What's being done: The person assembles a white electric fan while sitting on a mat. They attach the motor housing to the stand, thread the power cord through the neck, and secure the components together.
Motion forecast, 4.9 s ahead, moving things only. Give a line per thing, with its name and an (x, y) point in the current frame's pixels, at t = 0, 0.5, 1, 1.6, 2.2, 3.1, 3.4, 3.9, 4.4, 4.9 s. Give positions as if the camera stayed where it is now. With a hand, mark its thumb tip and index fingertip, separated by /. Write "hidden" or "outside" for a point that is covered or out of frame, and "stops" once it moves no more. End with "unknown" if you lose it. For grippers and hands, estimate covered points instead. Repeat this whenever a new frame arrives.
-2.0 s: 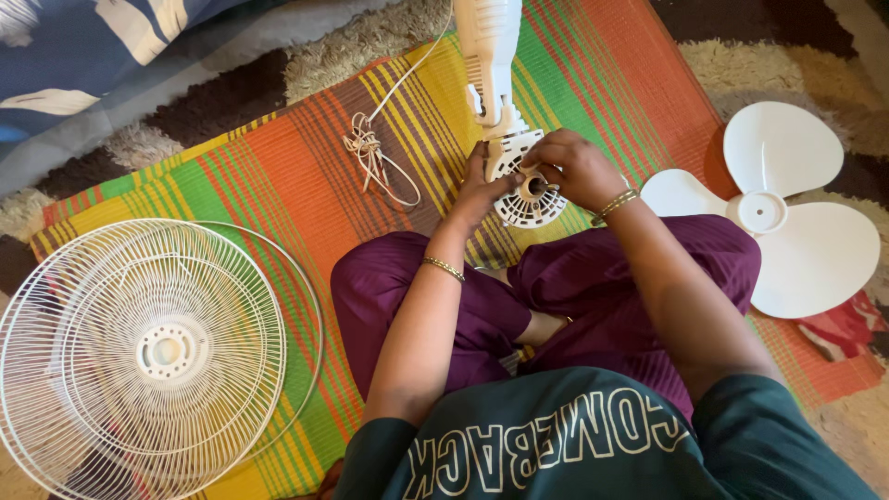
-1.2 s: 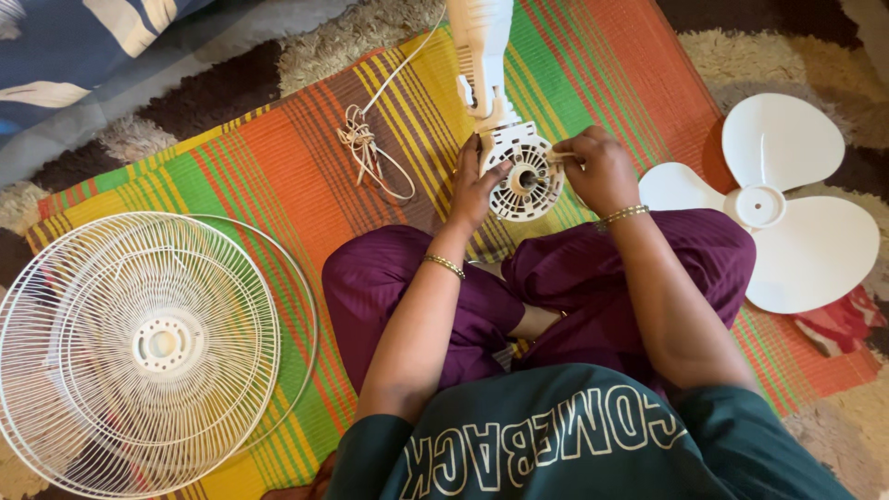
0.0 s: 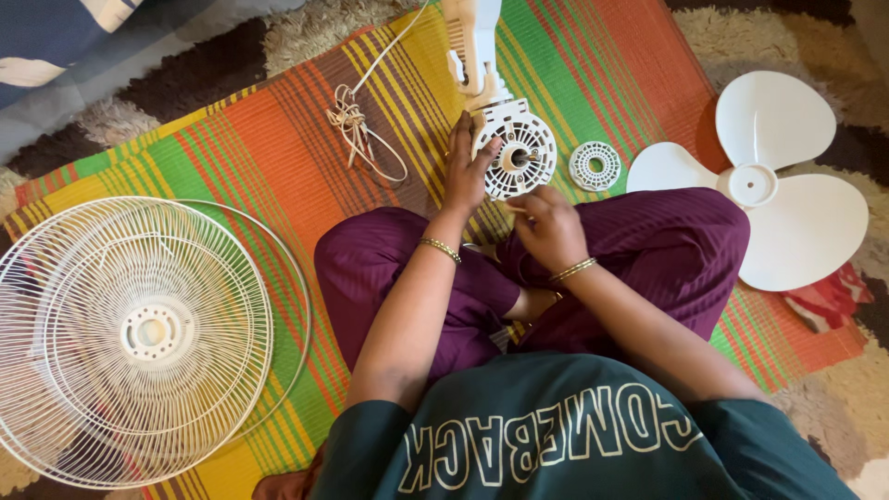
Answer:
white fan body with motor housing and stand: (485, 83) (490, 93) (496, 91) (494, 94) (493, 94) (507, 91) (504, 93) (516, 90) (501, 65) (560, 100)
small white wiping cloth: (513, 207) hidden hidden (521, 126) (566, 160) (593, 112) (568, 121) (566, 118) (551, 125) (600, 102)
left hand: (496, 138)/(464, 111) (474, 138)/(464, 124) (500, 150)/(476, 131) (508, 163)/(484, 124) (505, 163)/(484, 123) (518, 151)/(507, 111) (492, 124)/(467, 107) (515, 75)/(472, 62) (524, 78)/(467, 30) (561, 128)/(546, 55)
right hand: (520, 213)/(512, 204) (495, 148)/(500, 141) (535, 219)/(532, 210) (529, 134)/(525, 123) (571, 158)/(576, 158) (582, 116)/(593, 108) (560, 126)/(567, 120) (574, 112)/(563, 110) (561, 127)/(553, 128) (610, 102)/(595, 94)

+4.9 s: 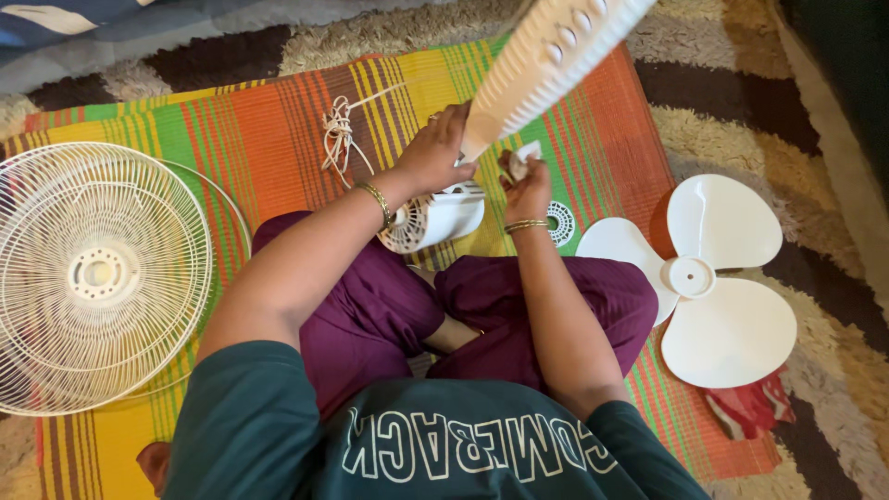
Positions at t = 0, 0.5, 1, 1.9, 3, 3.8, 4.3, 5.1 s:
white fan body with motor housing and stand: (475, 142) (483, 126) (532, 164) (516, 132) (497, 142) stops
small white wiping cloth: (525, 157) (531, 151) (520, 150) (504, 149) (478, 173) (439, 153) (436, 151) (427, 143)
left hand: (474, 167)/(466, 100) (472, 143)/(472, 98) (509, 167)/(521, 145) (455, 151)/(426, 115) (447, 158)/(425, 127) (429, 156)/(407, 129) (420, 149)/(409, 129) (419, 151)/(410, 131)
right hand: (533, 158)/(523, 149) (537, 152)/(539, 147) (503, 177)/(507, 169) (500, 154)/(508, 148) (480, 177)/(481, 171) (444, 157)/(442, 149) (441, 154)/(438, 149) (430, 148)/(429, 140)

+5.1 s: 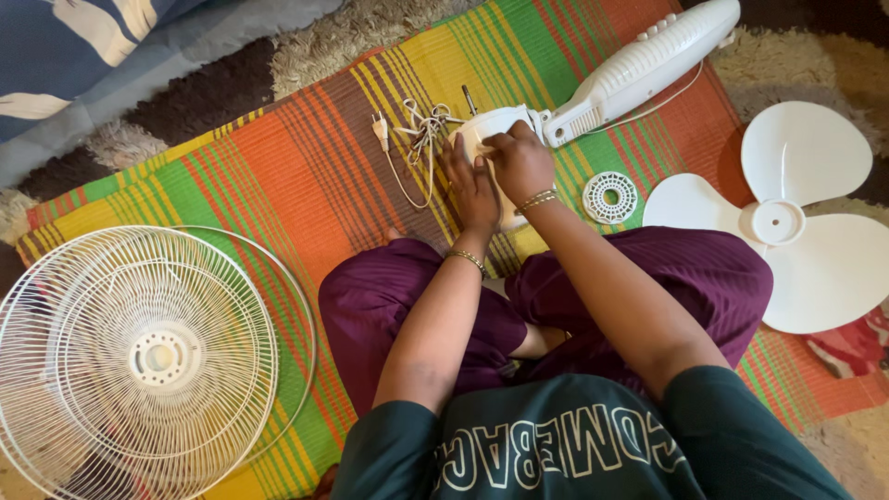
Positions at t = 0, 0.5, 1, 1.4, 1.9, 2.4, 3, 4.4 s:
small white wiping cloth: (485, 149) hidden hidden hidden hidden (487, 130) (497, 116) (489, 119)
right hand: (489, 152)/(487, 144) (489, 153)/(481, 137) (487, 156)/(479, 137) (490, 154)/(480, 138) (487, 155)/(480, 137) (490, 146)/(494, 121) (494, 121)/(498, 114) (485, 121)/(491, 118)

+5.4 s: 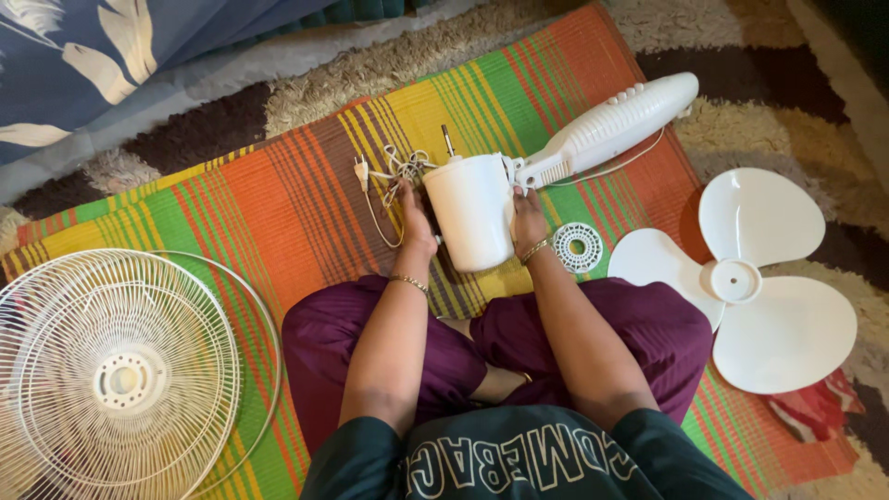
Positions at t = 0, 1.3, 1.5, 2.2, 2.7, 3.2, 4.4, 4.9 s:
white fan body with motor housing and stand: (531, 172) (475, 178) (473, 175) (471, 160) (469, 170) (468, 170) (444, 195) (454, 193)
small white wiping cloth: (521, 183) (503, 186) (500, 187) (515, 184) (517, 202) (516, 208) (507, 289) (507, 268)
left hand: (399, 181)/(406, 179) (465, 269)/(448, 282) (467, 264)/(451, 280) (460, 229)/(447, 254) (455, 237)/(448, 252) (456, 238)/(449, 254) (432, 213)/(428, 189) (464, 214)/(473, 202)
right hand: (518, 189)/(511, 183) (497, 196)/(484, 192) (497, 190)/(489, 181) (508, 177)/(504, 167) (507, 187)/(499, 174) (507, 190)/(502, 178) (538, 249)/(530, 239) (515, 249)/(527, 228)

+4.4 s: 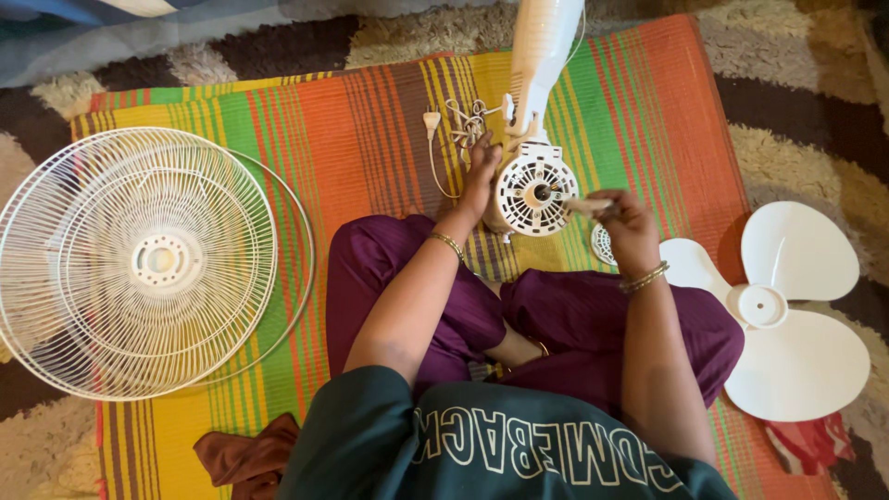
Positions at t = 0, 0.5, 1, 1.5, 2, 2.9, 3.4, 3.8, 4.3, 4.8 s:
white fan body with motor housing and stand: (528, 122) (537, 125) (592, 117) (587, 126) stops
bundled white power cord with plug: (467, 129) (467, 129) (467, 129) (470, 124) (465, 87) (520, 171) (528, 177) (521, 183) (503, 183) (507, 196)
small white wiping cloth: (588, 206) (593, 184) (642, 183) (598, 195) (542, 211) (450, 189) stops
left hand: (497, 151)/(493, 133) (527, 161)/(532, 159) (565, 198)/(554, 163) (483, 154)/(464, 122) (450, 118)/(452, 115) (496, 188)/(496, 188) (512, 197)/(521, 204) (518, 197)/(515, 180) (502, 190)/(493, 180) (499, 201)/(504, 163)
right hand: (595, 207)/(589, 196) (572, 202)/(587, 187) (659, 171)/(640, 187) (673, 183)/(666, 196) (543, 198)/(543, 191) (533, 183)/(559, 156) (542, 177)/(551, 150) (530, 181)/(532, 154) (513, 191)/(523, 184) (513, 205)/(521, 197)

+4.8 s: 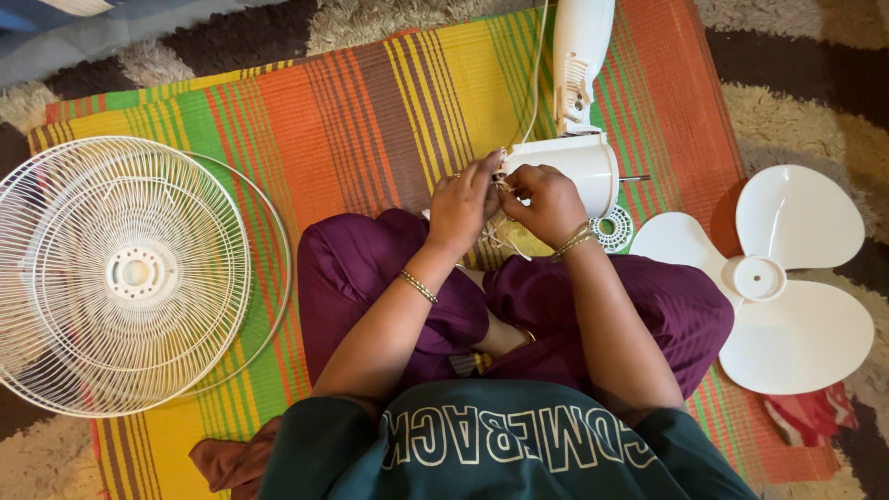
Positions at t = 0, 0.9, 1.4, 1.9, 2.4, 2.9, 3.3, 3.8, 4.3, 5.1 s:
bundled white power cord with plug: (500, 181) (496, 172) (518, 173) (515, 184) (504, 204) (537, 169) (537, 166) (509, 165) (502, 173) (525, 174)
left hand: (491, 190)/(493, 150) (490, 167)/(485, 153) (506, 184)/(499, 151) (504, 176)/(504, 147) (503, 178)/(502, 142) (492, 178)/(508, 161) (489, 163)/(504, 162) (495, 168)/(500, 153) (495, 164)/(488, 154) (511, 181)/(507, 176)
right hand: (505, 195)/(513, 186) (505, 192)/(511, 179) (542, 160)/(539, 170) (530, 169)/(536, 159) (515, 196)/(521, 189) (567, 155)/(578, 152) (574, 154)/(577, 150) (521, 179)/(526, 169) (514, 193)/(515, 184) (557, 163)/(552, 163)

